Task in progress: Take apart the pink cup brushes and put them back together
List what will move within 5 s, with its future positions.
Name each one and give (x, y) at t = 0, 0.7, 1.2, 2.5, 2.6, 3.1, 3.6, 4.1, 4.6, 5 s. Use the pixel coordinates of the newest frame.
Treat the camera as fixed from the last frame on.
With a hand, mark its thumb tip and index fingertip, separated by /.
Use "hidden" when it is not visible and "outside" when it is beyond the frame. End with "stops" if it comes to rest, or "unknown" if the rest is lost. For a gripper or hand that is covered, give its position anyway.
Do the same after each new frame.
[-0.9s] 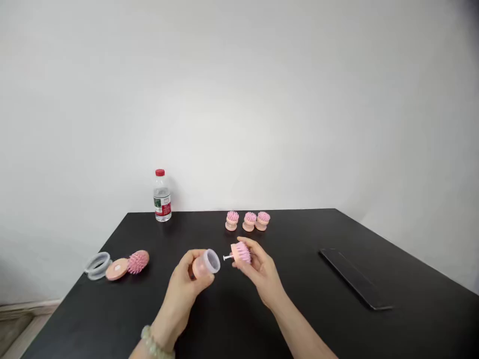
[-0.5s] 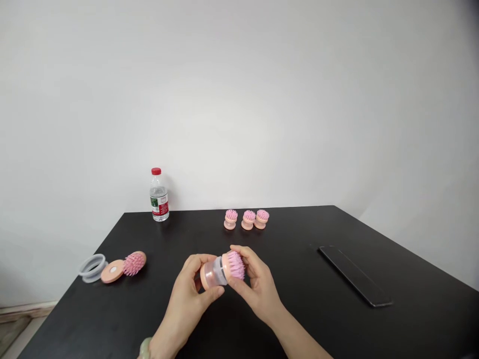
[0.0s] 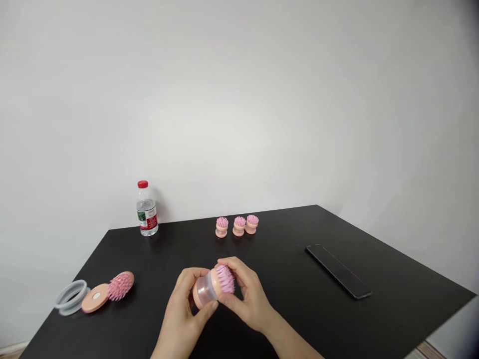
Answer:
pink bristle brush head: (223, 279) (228, 299) (224, 284) (226, 287) (227, 289) (221, 296) (185, 270) (198, 228) (204, 224) (203, 226)
clear cup with peach base: (204, 290) (206, 299) (205, 292) (206, 297) (206, 299) (206, 304) (198, 276) (200, 238) (205, 233) (203, 235)
left hand: (218, 294)/(214, 278) (220, 307)/(223, 294) (217, 299)/(213, 281) (213, 297)/(211, 285) (208, 298)/(210, 284) (223, 302)/(215, 286) (204, 273)/(190, 259) (204, 228)/(200, 226) (205, 227)/(198, 222) (141, 270)/(138, 258)
right hand: (218, 297)/(218, 265) (225, 330)/(218, 287) (223, 319)/(219, 264) (218, 313)/(219, 277) (222, 316)/(221, 278) (215, 327)/(217, 276) (246, 252)/(245, 239) (248, 257)/(247, 243) (235, 269)/(234, 254) (229, 272)/(228, 257)

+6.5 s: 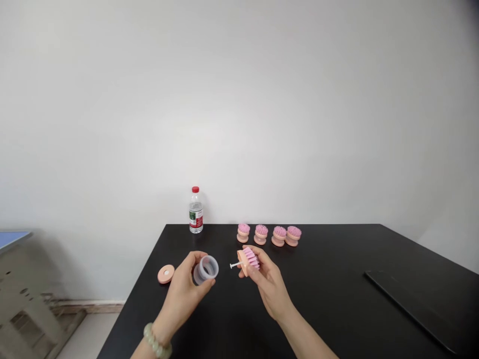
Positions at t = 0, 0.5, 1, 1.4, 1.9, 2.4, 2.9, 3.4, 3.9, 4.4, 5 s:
clear plastic cup body: (206, 269) (227, 291) (223, 300) (224, 310) (224, 322) (223, 316) (229, 296) (227, 309) (231, 310) (226, 299) (226, 305)
pink bristle brush head: (249, 261) (243, 287) (242, 299) (243, 314) (243, 318) (242, 313) (245, 293) (245, 303) (249, 304) (242, 294) (241, 297)
left hand: (211, 277)/(209, 261) (237, 302)/(236, 275) (235, 321)/(228, 292) (230, 296)/(235, 313) (226, 288)/(234, 334) (226, 284)/(234, 328) (235, 310)/(235, 293) (228, 299)/(235, 312) (240, 330)/(237, 301) (237, 308)/(230, 293) (237, 315)/(229, 302)
right hand: (248, 264)/(243, 249) (241, 300)/(238, 273) (243, 319)/(235, 283) (238, 333)/(232, 304) (238, 324)/(242, 342) (239, 337)/(230, 334) (239, 319)/(235, 283) (248, 307)/(240, 313) (235, 333)/(240, 304) (242, 325)/(237, 267) (238, 310)/(236, 271)

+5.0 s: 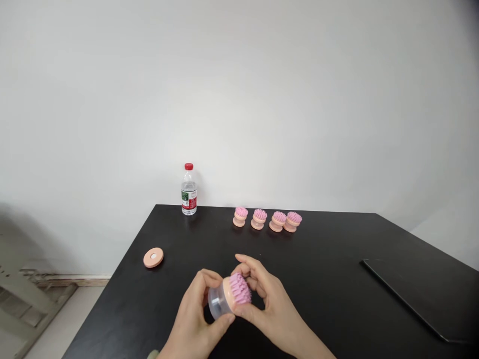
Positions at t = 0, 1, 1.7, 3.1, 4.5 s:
clear plastic cup body: (219, 300) hidden (215, 287) (227, 304) (225, 311)
round peach lid: (153, 257) (142, 261) (247, 279) (243, 305) (241, 322)
pink bristle brush head: (237, 290) hidden (197, 277) (209, 301) (211, 302)
right hand: (233, 305)/(233, 260) (135, 278)/(128, 265) (243, 287)/(244, 261) (237, 353)/(236, 280) (235, 349)/(233, 318)

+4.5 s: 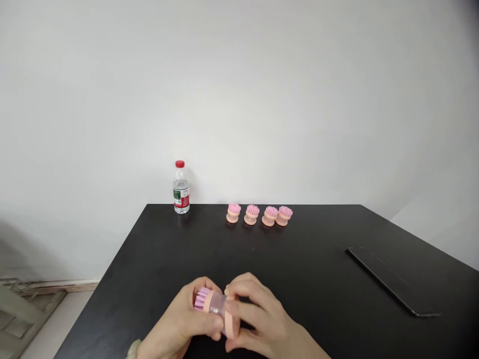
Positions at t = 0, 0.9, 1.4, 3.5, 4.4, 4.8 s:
clear plastic cup body: (218, 308) (218, 290) (212, 220) (212, 215) stops
round peach lid: (232, 318) (221, 283) (210, 224) (212, 220) stops
pink bristle brush head: (204, 300) (208, 297) (210, 213) (213, 209) stops
pink bristle brush head: (285, 212) (285, 212) (285, 212) (286, 225) (240, 280) (241, 284)
clear plastic cup body: (283, 218) (283, 218) (283, 218) (277, 230) (223, 290) (223, 293)
round peach lid: (281, 222) (281, 222) (281, 222) (271, 233) (215, 297) (214, 298)
left hand: (229, 326)/(219, 302) (214, 297)/(216, 282) (212, 216)/(210, 207) unknown
right hand: (227, 345)/(225, 314) (224, 292)/(225, 265) (226, 295)/(222, 282) (277, 228)/(284, 215) (230, 301)/(228, 264) (231, 310)/(232, 270)

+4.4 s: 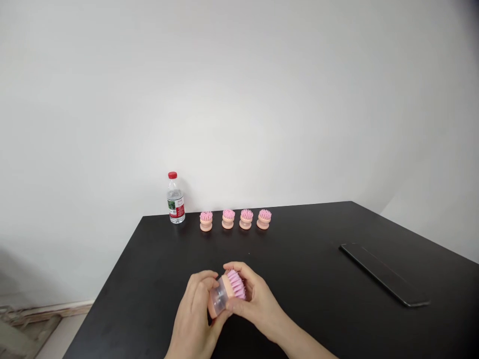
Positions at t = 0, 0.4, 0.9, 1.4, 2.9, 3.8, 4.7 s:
pink bristle brush head: (234, 285) (236, 288) (235, 294) (234, 286) (269, 259) (273, 266) (273, 266)
round peach lid: (212, 305) (212, 306) (209, 305) (211, 305) (211, 299) (209, 295) (231, 289)
left hand: (226, 300)/(219, 288) (228, 301)/(218, 296) (230, 309)/(217, 299) (222, 298)/(217, 294) (224, 308)/(218, 287) (227, 308)/(221, 283) (227, 292)/(219, 271)
right hand: (225, 307)/(223, 270) (227, 315)/(227, 275) (225, 323)/(227, 282) (224, 306)/(224, 274) (268, 272)/(264, 255) (222, 323)/(217, 276) (224, 312)/(225, 285)

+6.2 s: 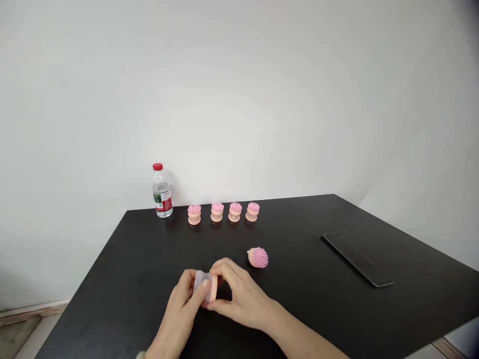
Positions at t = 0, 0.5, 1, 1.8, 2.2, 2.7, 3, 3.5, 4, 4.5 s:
pink bristle brush head: (258, 257) (258, 257) (257, 257) (256, 256) (263, 258) (276, 251) (282, 247) hidden hidden hidden
clear plastic cup body: (203, 285) (197, 282) (203, 285) (225, 261) (242, 256) (248, 254) (247, 249) (252, 249) (243, 249) (251, 250)
round peach lid: (213, 288) hidden (239, 265) (293, 271) (293, 271) (293, 271) (293, 271) (328, 250) (335, 256) (358, 260)
left hand: (210, 277)/(206, 293) (199, 268)/(200, 286) (208, 287)/(204, 270) (219, 269)/(225, 249) (238, 263)/(243, 245) (243, 261)/(247, 242) (243, 256)/(246, 239) (251, 256)/(252, 241) (239, 255)/(242, 241) (249, 260)/(249, 236)
right hand: (210, 308)/(211, 285) (223, 283)/(214, 280) (242, 271)/(245, 266) (256, 275)/(246, 251) (265, 271)/(256, 257) (282, 256)/(271, 247) (277, 247)/(278, 242) (271, 250)/(259, 251) (268, 256)/(269, 256) (269, 255)/(272, 251)

